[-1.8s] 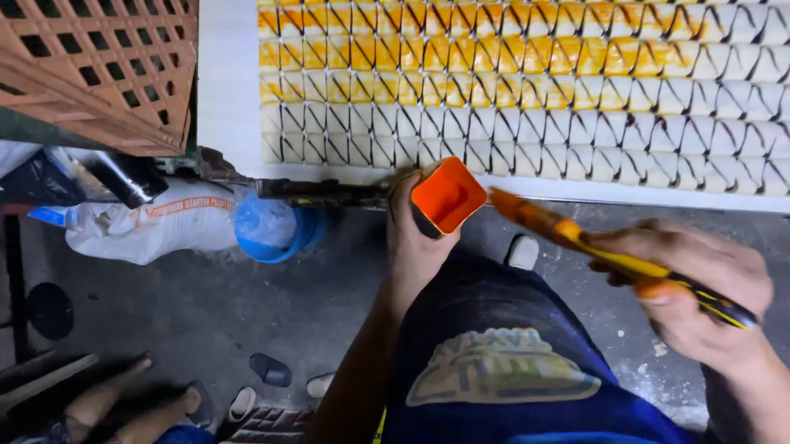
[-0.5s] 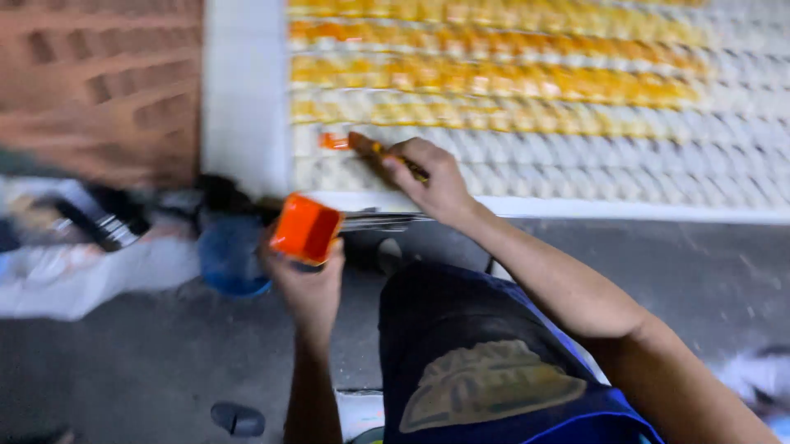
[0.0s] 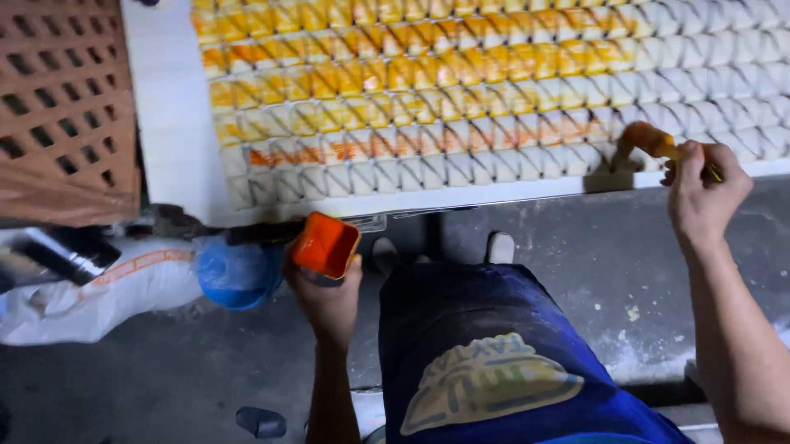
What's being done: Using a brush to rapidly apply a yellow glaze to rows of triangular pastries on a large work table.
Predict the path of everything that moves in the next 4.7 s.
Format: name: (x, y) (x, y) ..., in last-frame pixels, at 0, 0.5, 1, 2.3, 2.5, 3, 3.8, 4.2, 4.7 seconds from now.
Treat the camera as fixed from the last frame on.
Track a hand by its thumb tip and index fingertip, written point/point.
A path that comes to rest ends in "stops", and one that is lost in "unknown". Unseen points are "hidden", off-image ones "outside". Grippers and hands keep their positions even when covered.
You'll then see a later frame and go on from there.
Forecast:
square carton of orange glaze: (325, 248) (271, 268) (290, 253) (282, 259) (312, 249) (282, 279) (326, 253) (294, 275) (333, 257)
brush with yellow and black handle: (670, 150) (282, 163) (447, 145) (481, 182) (659, 174) (305, 181) (699, 170) (299, 184) (593, 136)
left hand: (358, 260)/(298, 242) (303, 277)/(230, 267) (327, 260)/(259, 251) (311, 261)/(248, 261) (341, 260)/(286, 243) (318, 285)/(250, 280) (357, 264)/(296, 250) (322, 281)/(265, 271) (361, 267)/(304, 251)
right hand: (693, 142)/(681, 156) (277, 152)/(294, 169) (460, 130)/(456, 151) (497, 174)/(485, 180) (685, 161)/(670, 177) (304, 167)/(311, 185) (723, 160)/(710, 173) (298, 180)/(312, 197) (613, 129)/(601, 131)

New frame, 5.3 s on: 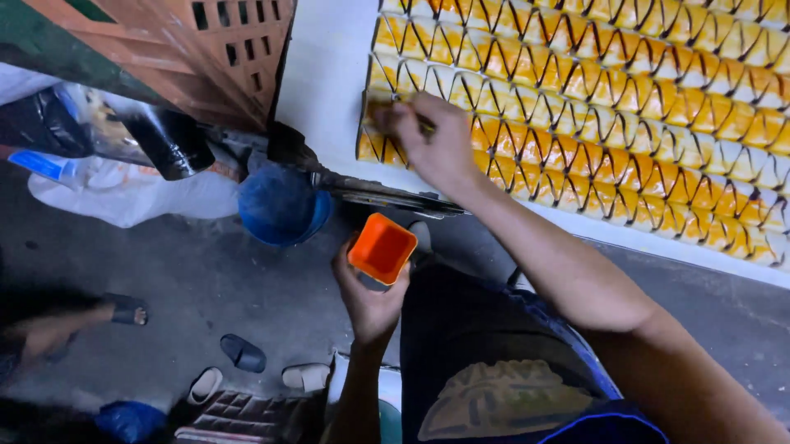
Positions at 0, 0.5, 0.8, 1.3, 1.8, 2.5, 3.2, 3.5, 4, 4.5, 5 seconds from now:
square carton of orange glaze: (381, 250) (416, 245) (438, 251) (389, 245) (487, 233) (436, 215) (497, 213) (468, 215) (474, 202) (484, 213) (447, 215)
brush with yellow and black handle: (400, 120) (711, 162) (736, 161) (413, 30) outside outside outside outside outside outside outside
left hand: (412, 271)/(352, 240) (439, 268)/(385, 231) (460, 271)/(411, 235) (413, 265)/(357, 230) (508, 252)/(472, 220) (462, 234)/(404, 198) (519, 229)/(466, 194) (490, 238)/(436, 195) (498, 216)/(444, 184) (504, 231)/(450, 193) (473, 226)/(417, 197)
right hand: (399, 111)/(398, 124) (740, 156)/(727, 156) (773, 157)/(756, 173) (421, 11)/(430, 40) outside outside/(415, 3) outside outside outside outside outside

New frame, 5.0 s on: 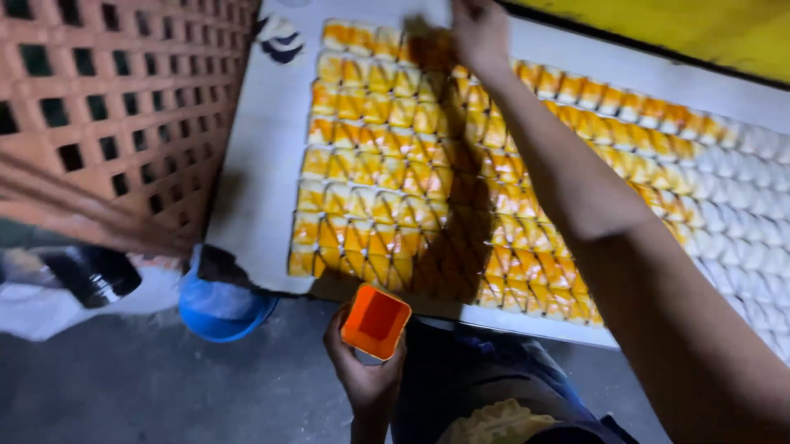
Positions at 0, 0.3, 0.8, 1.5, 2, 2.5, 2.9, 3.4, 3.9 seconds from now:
square carton of orange glaze: (375, 323) (402, 314) (458, 277) (657, 349) (660, 349) (624, 287) (650, 307) (673, 310) (672, 298)
brush with yellow and black handle: (451, 35) (677, 111) (612, 133) (710, 395) (727, 407) (779, 387) outside outside (721, 323)
left hand: (401, 331)/(345, 307) (429, 327)/(372, 295) (473, 305)/(434, 256) (641, 383)/(662, 333) (643, 372)/(656, 334) (627, 317)/(613, 266) (655, 328)/(647, 288) (677, 330)/(668, 297) (682, 307)/(668, 286)
right hand: (464, 8)/(465, 22) (714, 83)/(700, 102) (614, 129)/(610, 157) (702, 396)/(711, 400) (720, 402)/(714, 399) (786, 391)/(777, 391) outside outside (722, 333)/(712, 329)

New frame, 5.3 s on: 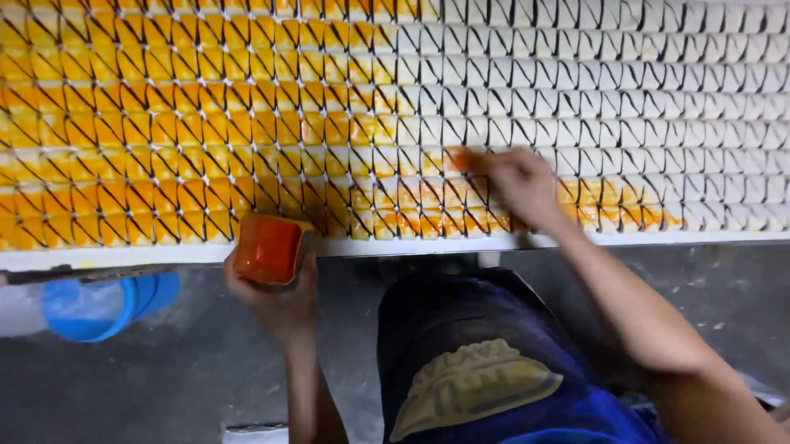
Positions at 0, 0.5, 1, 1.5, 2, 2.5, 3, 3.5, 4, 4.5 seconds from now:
square carton of orange glaze: (270, 250) (301, 215) (369, 247) (382, 222) (342, 207) (366, 185) (370, 163) (348, 173) (394, 221) (391, 232)
brush with yellow and black handle: (488, 164) (397, 170) (655, 140) (533, 137) (484, 102) (428, 99) (382, 181) (443, 73) (664, 85) (391, 76)
left hand: (313, 250)/(237, 245) (347, 220)/(275, 207) (403, 253)/(342, 245) (412, 231)/(356, 217) (379, 218)/(314, 194) (385, 199)/(342, 177) (396, 192)/(353, 164) (369, 180)/(322, 155) (423, 231)/(369, 213) (417, 248)/(360, 221)
right hand: (483, 164)/(484, 160) (393, 168)/(387, 162) (673, 138)/(668, 136) (537, 132)/(529, 127) (490, 86)/(484, 88) (425, 81)/(431, 92) (375, 194)/(379, 182) (457, 55)/(459, 67) (664, 84)/(664, 86) (386, 67)/(378, 85)

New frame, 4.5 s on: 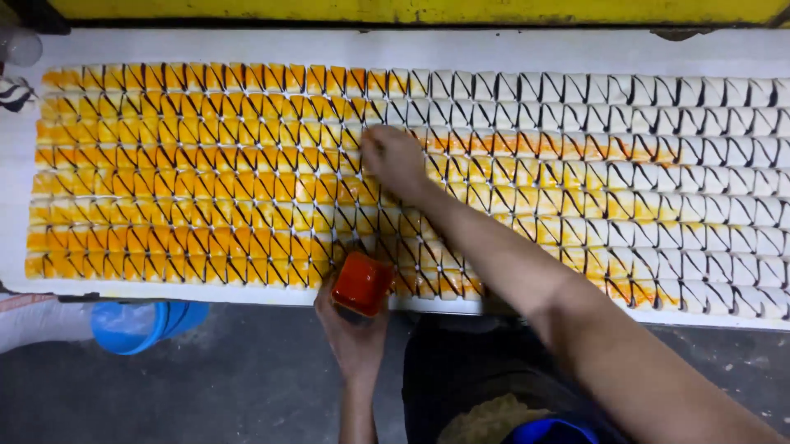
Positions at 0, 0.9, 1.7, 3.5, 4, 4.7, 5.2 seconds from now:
square carton of orange glaze: (362, 285) (433, 284) (417, 282) (410, 284) (382, 285) (369, 281) (372, 253)
brush with yellow and black handle: (373, 143) (743, 112) (551, 75) (601, 82) (418, 96) (330, 125) (725, 155)
left hand: (386, 303)/(333, 273) (454, 299)/(408, 272) (443, 294)/(390, 271) (433, 297)/(382, 273) (408, 297)/(357, 273) (400, 293)/(342, 269) (399, 268)/(343, 242)
right hand: (368, 136)/(361, 151) (760, 109)/(746, 103) (550, 59)/(550, 72) (603, 70)/(620, 75) (428, 86)/(426, 94) (347, 120)/(349, 120) (730, 151)/(719, 149)

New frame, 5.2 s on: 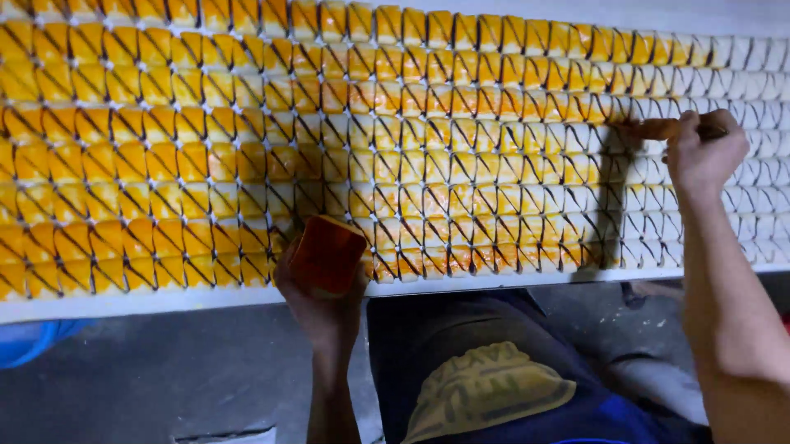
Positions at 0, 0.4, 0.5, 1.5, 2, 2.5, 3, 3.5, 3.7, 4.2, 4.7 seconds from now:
square carton of orange glaze: (327, 257) (307, 299) (320, 318) (312, 330) (286, 321) (248, 349) (222, 338) (199, 348) (198, 347) (162, 406) (234, 367)
brush with yellow and black handle: (673, 128) (276, 126) (324, 140) (281, 145) (620, 182) (267, 217) (535, 209) (490, 248) (627, 262) (267, 278) (618, 277)
left hand: (360, 270)/(290, 247) (350, 303)/(271, 299) (363, 317)/(289, 315) (347, 336)/(280, 324) (323, 328)/(251, 319) (290, 347)/(212, 352) (268, 341)/(184, 345) (243, 342)/(157, 359) (241, 339)/(154, 359) (214, 382)/(127, 422) (276, 357)/(194, 386)
right hand: (677, 124)/(668, 122) (279, 123)/(285, 141) (320, 138)/(322, 151) (288, 134)/(293, 156) (638, 175)/(637, 185) (274, 216)/(282, 222) (546, 214)/(539, 227) (496, 250)/(487, 251) (628, 247)/(625, 271) (273, 290)/(276, 283) (624, 271)/(620, 285)

